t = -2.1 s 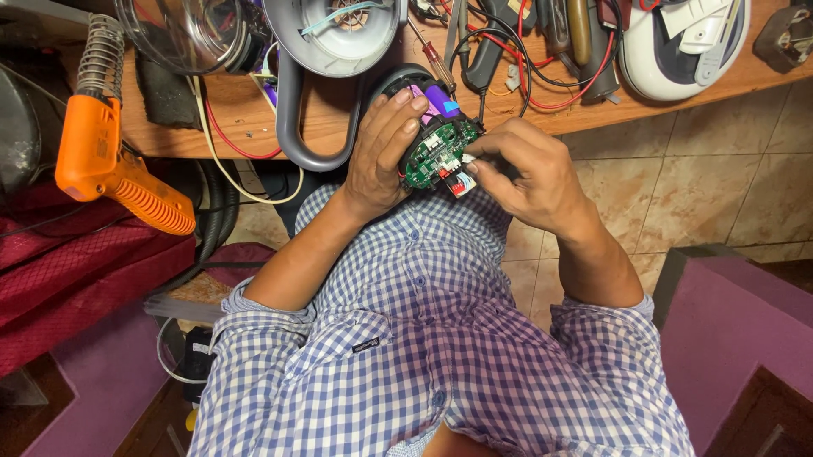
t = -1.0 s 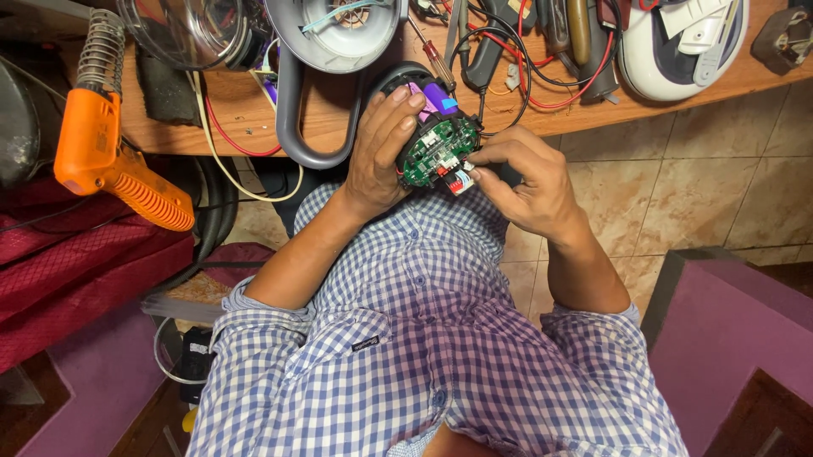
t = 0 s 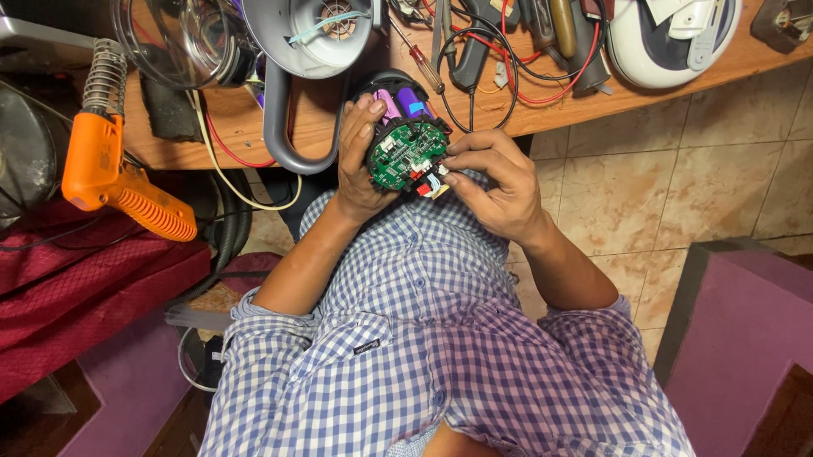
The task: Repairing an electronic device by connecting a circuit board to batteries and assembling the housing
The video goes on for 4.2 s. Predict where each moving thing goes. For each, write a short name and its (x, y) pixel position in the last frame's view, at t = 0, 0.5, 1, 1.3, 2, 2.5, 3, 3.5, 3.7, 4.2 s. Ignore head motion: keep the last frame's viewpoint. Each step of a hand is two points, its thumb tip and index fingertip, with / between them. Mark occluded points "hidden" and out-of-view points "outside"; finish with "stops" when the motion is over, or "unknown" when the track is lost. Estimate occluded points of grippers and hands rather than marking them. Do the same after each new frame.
battery and motor assembly with green circuit board: (403, 141) (410, 136) (385, 126) (385, 121) (403, 141) (409, 158) (411, 165) (413, 167) (411, 164) (410, 160)
left hand: (417, 171)/(371, 129) (427, 159)/(374, 107) (399, 153)/(340, 96) (398, 147)/(339, 91) (419, 165)/(383, 90) (406, 154)/(414, 138) (408, 158)/(418, 142) (414, 165)/(406, 135) (411, 163)/(401, 130) (403, 179)/(407, 112)
right hand: (449, 172)/(447, 159) (456, 163)/(459, 150) (434, 148)/(429, 125) (443, 149)/(442, 133) (453, 133)/(461, 98) (447, 102)/(456, 94) (437, 124)/(436, 112) (448, 137)/(441, 131) (438, 156)/(437, 144) (416, 204)/(426, 208)

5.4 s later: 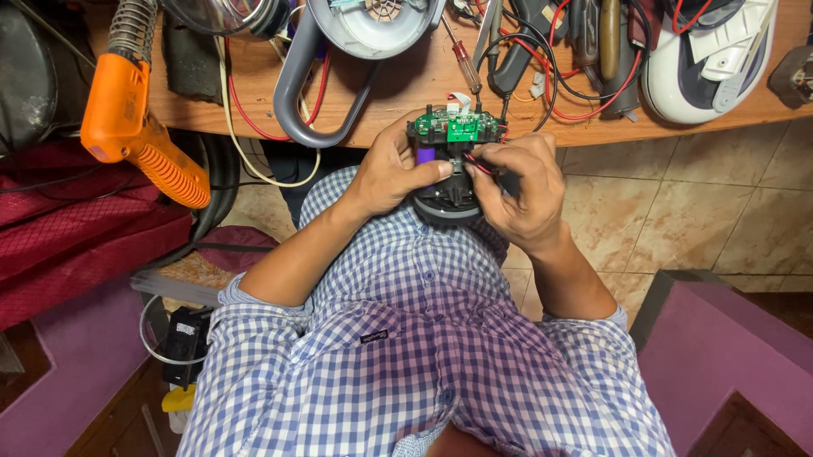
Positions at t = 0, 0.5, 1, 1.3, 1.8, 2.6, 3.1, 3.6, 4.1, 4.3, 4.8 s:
battery and motor assembly with green circuit board: (450, 165) (446, 160) (451, 158) (449, 154) (446, 165) (412, 182) (425, 165) (449, 142) (447, 115) (454, 104) (457, 102)
left hand: (454, 168)/(453, 114) (452, 162)/(434, 109) (456, 160)/(434, 105) (457, 151)/(439, 107) (444, 169)/(439, 134) (390, 157)/(461, 163) (408, 163)/(433, 131) (443, 173)/(407, 105) (443, 155)/(443, 81) (447, 142)/(454, 73) (447, 123)/(456, 92)
right hand: (468, 165)/(484, 155) (470, 144)/(494, 144) (473, 157)/(504, 163) (472, 149)/(507, 142) (477, 138)/(503, 127) (513, 160)/(528, 150) (502, 196)/(499, 148) (477, 184)/(476, 126) (456, 184)/(492, 94) (462, 176)/(513, 68) (480, 183)/(520, 68)

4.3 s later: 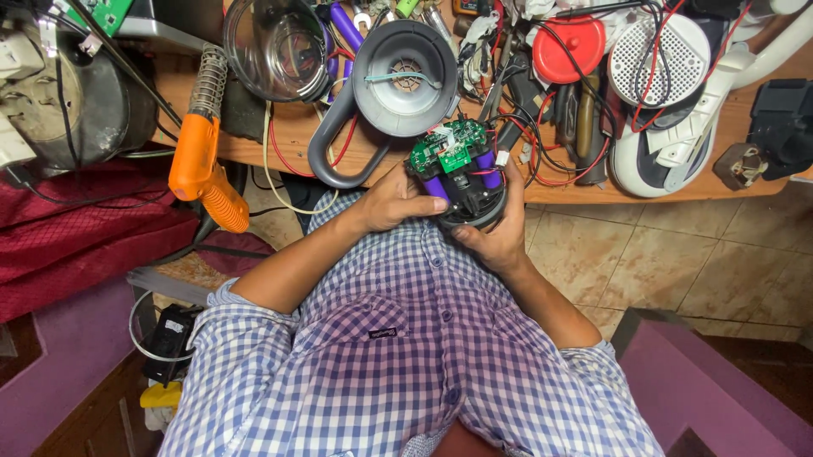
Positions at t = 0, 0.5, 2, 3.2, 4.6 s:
battery and motor assembly with green circuit board: (460, 175) (462, 176) (453, 192) (448, 213) (510, 201)
left hand: (452, 205)/(462, 153) (454, 193)/(462, 169) (449, 211)/(451, 171) (427, 225)/(441, 208) (488, 200)/(483, 170)
right hand: (460, 232)/(507, 151) (475, 241)/(513, 151) (478, 174)/(485, 170) (485, 213)/(482, 210) (499, 249)/(483, 183)

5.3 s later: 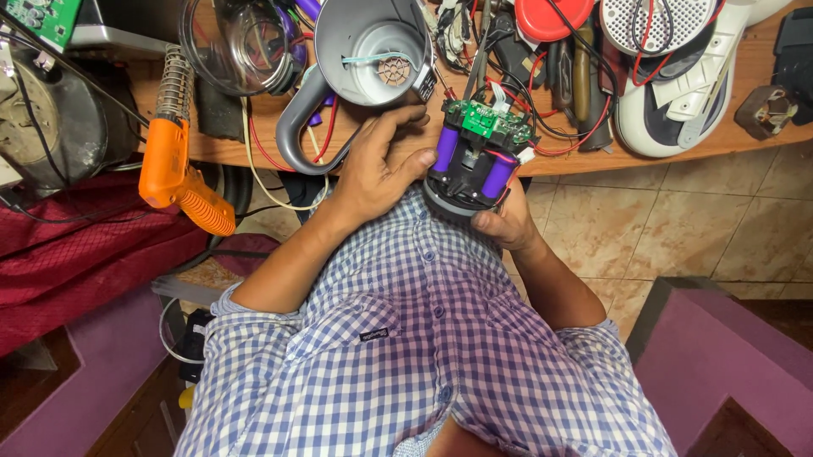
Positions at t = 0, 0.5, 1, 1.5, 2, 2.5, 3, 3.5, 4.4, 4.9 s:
battery and motor assembly with green circuit board: (478, 163) (471, 180) (468, 172) (466, 156) (503, 178) (445, 166) (446, 191) (448, 191) (453, 204) (450, 198)
grey plastic housing with handle: (367, 63) (370, 84) stops
left hand: (432, 155)/(422, 109) (462, 198)/(463, 137) (450, 198)/(454, 153) (471, 216)/(429, 116) (467, 256)/(453, 154) (466, 206)/(450, 129) (458, 194)/(467, 165) (460, 200)/(469, 160) (454, 209)/(466, 196) (455, 207)/(467, 182)
right hand: (471, 221)/(463, 146) (486, 231)/(460, 170) (497, 218)/(454, 162) (465, 227)/(496, 145) (484, 231)/(504, 131) (447, 240)/(523, 129) (474, 185)/(480, 177) (504, 174)/(498, 176) (491, 164)/(495, 159) (487, 188)/(502, 180)

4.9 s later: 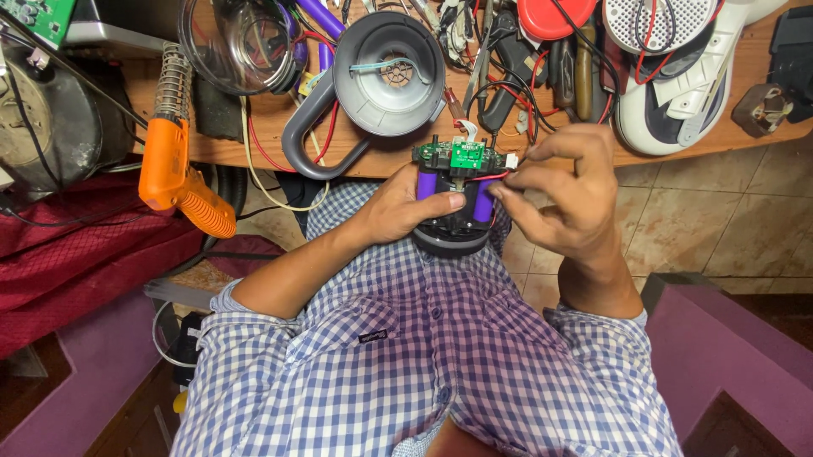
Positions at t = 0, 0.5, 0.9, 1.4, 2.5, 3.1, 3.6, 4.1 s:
battery and motor assembly with green circuit board: (457, 196) (461, 189) (455, 185) (456, 177) (439, 203) (444, 210) (455, 194) (452, 191)
left hand: (462, 204)/(474, 179) (478, 196)/(478, 167) (476, 193)/(463, 159) (473, 187)/(460, 158) (433, 216)/(480, 187) (443, 230)/(463, 196) (463, 221)/(476, 179) (458, 218)/(464, 165)
right hand: (498, 184)/(513, 177) (490, 172)/(493, 179) (486, 168)/(483, 175) (475, 161)/(485, 162) (504, 189)/(511, 177) (482, 242)/(505, 209) (495, 216)/(500, 196) (491, 212)/(490, 199)

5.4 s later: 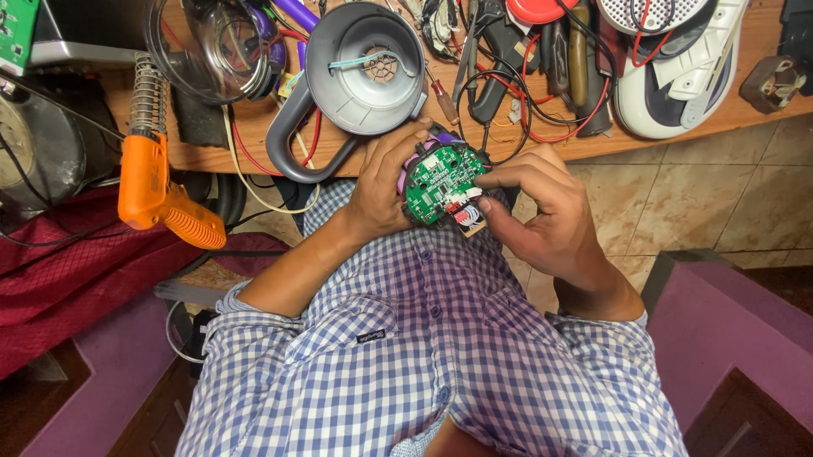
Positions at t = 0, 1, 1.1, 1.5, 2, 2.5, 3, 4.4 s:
battery and motor assembly with green circuit board: (442, 179) (448, 183) (447, 184) (447, 182) (448, 180) (447, 180) (451, 179) (430, 158)
left hand: (448, 192)/(427, 134) (449, 195)/(433, 144) (450, 194)/(435, 145) (451, 194)/(440, 151) (449, 197)/(439, 155) (447, 198)/(442, 159) (453, 186)/(440, 139) (438, 191)/(425, 151)
right hand: (481, 194)/(475, 184) (483, 195)/(482, 191) (480, 197)/(481, 190) (480, 200)/(482, 196) (485, 200)/(481, 196) (485, 199)/(480, 197) (482, 194)/(479, 188) (468, 203)/(496, 155)

